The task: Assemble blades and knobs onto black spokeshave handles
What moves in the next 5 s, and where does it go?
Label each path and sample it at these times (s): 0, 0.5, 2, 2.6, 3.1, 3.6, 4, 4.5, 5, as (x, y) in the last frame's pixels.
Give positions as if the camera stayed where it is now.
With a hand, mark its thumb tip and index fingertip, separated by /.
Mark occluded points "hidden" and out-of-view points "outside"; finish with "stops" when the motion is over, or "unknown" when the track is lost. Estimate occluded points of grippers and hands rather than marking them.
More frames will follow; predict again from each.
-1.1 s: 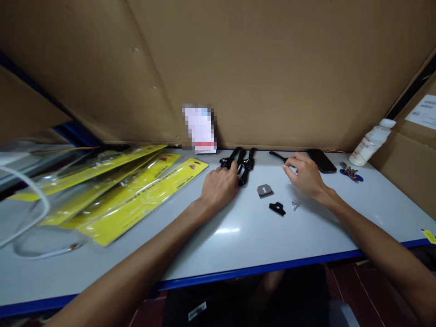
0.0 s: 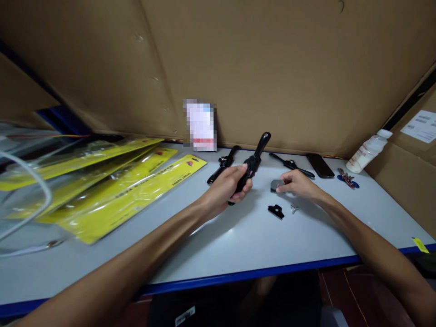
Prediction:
black spokeshave handle: (251, 166) (264, 175) (260, 181) (263, 182) (265, 196) (266, 199) (267, 191) stops
grey slotted steel blade: (277, 185) (267, 187) (259, 180) (262, 181) (265, 190) hidden hidden hidden hidden
black cap plate: (276, 212) (276, 212) (276, 212) (274, 213) (269, 197) (268, 199) (269, 192) stops
small silver screw knob: (294, 209) (294, 209) (294, 209) (294, 209) (294, 209) (294, 209) (294, 209) (290, 212) (282, 206)
left hand: (251, 166)/(252, 177) (260, 175)/(255, 189) (259, 180)/(254, 190) (261, 182)/(255, 192) (266, 191)/(261, 202) (269, 195)/(261, 205) (265, 194)/(258, 200) stops
right hand: (276, 190)/(281, 187) (266, 188)/(276, 190) (289, 200)/(295, 202) (276, 215)/(282, 211) (272, 191)/(272, 193) (268, 190)/(269, 192) (291, 202)/(290, 200) (295, 217)/(291, 212) (293, 215)/(294, 217)

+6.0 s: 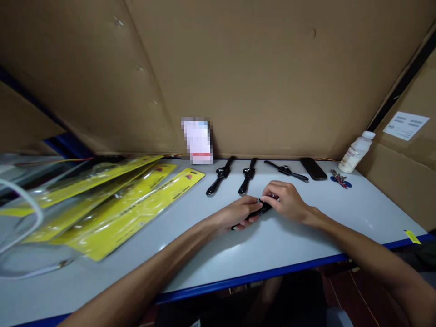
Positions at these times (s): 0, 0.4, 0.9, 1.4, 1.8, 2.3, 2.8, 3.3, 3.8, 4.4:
left hand: (266, 206)/(259, 211) (268, 202)/(261, 211) (260, 202)/(262, 206) (260, 202)/(264, 205) (264, 203)/(266, 203) (263, 205)/(267, 201) (265, 205)/(269, 202) (264, 206)/(270, 202) (262, 207)/(269, 202) (264, 205)/(267, 199)
right hand: (262, 198)/(265, 202) (263, 199)/(263, 203) (263, 195)/(270, 202) (264, 196)/(267, 204) (264, 197)/(263, 205) (263, 198)/(262, 205) (263, 198)/(265, 207) (265, 195)/(270, 206) (265, 197)/(276, 209) (268, 195)/(270, 202)

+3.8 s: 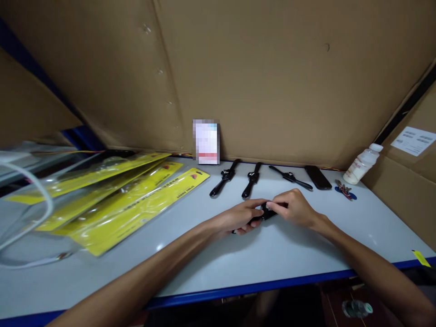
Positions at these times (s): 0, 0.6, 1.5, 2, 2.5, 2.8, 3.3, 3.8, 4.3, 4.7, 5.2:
black spokeshave handle: (268, 211) (268, 210) (270, 220) stops
small silver screw knob: hidden (267, 207) (270, 215) (270, 217) (269, 218) (268, 217) (268, 217) stops
left hand: (265, 212)/(272, 207) (267, 211)/(270, 204) (268, 219)/(267, 223) (269, 223)/(264, 225) stops
right hand: (268, 203)/(278, 215) (272, 201)/(273, 208) (273, 221)/(263, 215) (271, 225)/(264, 218) (267, 225)/(270, 219) (265, 223)/(271, 218) (266, 222)/(271, 217) stops

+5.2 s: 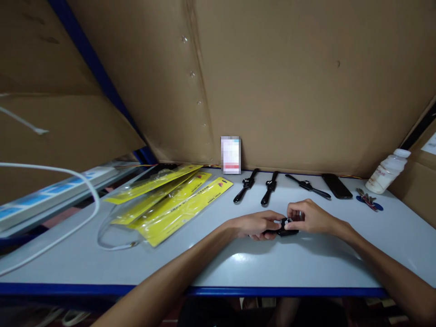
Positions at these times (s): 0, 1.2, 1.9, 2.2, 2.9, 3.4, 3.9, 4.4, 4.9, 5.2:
black spokeshave handle: (287, 228) (284, 216) (258, 188) (260, 186) stops
black spokeshave handle: (306, 185) (306, 185) (307, 185) (308, 187) (286, 208) (293, 211) (286, 206) stops
small silver screw knob: (287, 222) (282, 211) hidden hidden hidden hidden hidden hidden hidden hidden
left hand: (285, 231)/(284, 231) (280, 218)/(279, 218) (264, 198)/(260, 185) (256, 198)/(258, 174) (277, 200)/(275, 201) (287, 211)/(280, 224) (285, 209)/(280, 220) stops
right hand: (286, 228)/(292, 223) (297, 194)/(296, 193) (318, 194)/(315, 192) (313, 195)/(314, 196) (296, 209)/(305, 210) (300, 199)/(301, 198) (285, 206)/(292, 210) (285, 206)/(290, 212) (288, 207)/(290, 211) (293, 205)/(288, 206)

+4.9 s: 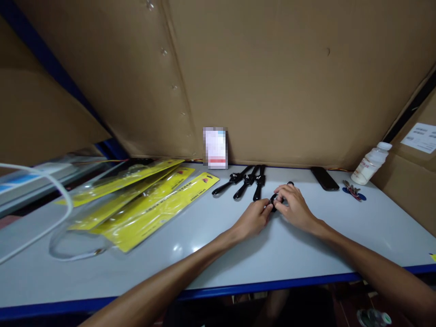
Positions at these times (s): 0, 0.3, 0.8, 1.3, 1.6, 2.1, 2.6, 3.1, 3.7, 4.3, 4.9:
right hand: (277, 201)/(280, 205) (283, 199)/(277, 200) (285, 199)/(274, 204) (285, 198)/(273, 201) (285, 200)/(273, 204) (284, 199)/(273, 204) (285, 199)/(273, 204) (281, 199)/(270, 199) (279, 201)/(272, 195) (281, 201)/(271, 203) (276, 201)/(275, 202)

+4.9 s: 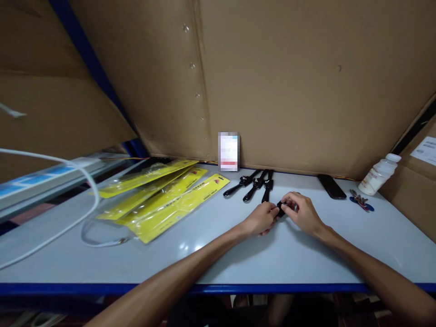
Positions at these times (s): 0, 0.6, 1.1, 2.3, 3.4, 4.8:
black spokeshave handle: (268, 184) (268, 184) (268, 184) (268, 184) (268, 184) (265, 195)
black spokeshave handle: (281, 209) (281, 210) (282, 208) (283, 210) (301, 202) (313, 202)
black cap plate: hidden hidden hidden (283, 211) (303, 222) (303, 222)
left hand: (284, 207)/(278, 217) (283, 208)/(278, 217) (281, 209)/(279, 217) (279, 209)/(278, 218) (280, 205)/(280, 207) (265, 200)/(253, 204)
right hand: (284, 205)/(283, 206) (285, 205)/(282, 208) (286, 206)/(283, 202) (290, 210)/(287, 207) (299, 182)/(296, 195) (303, 187)/(303, 189)

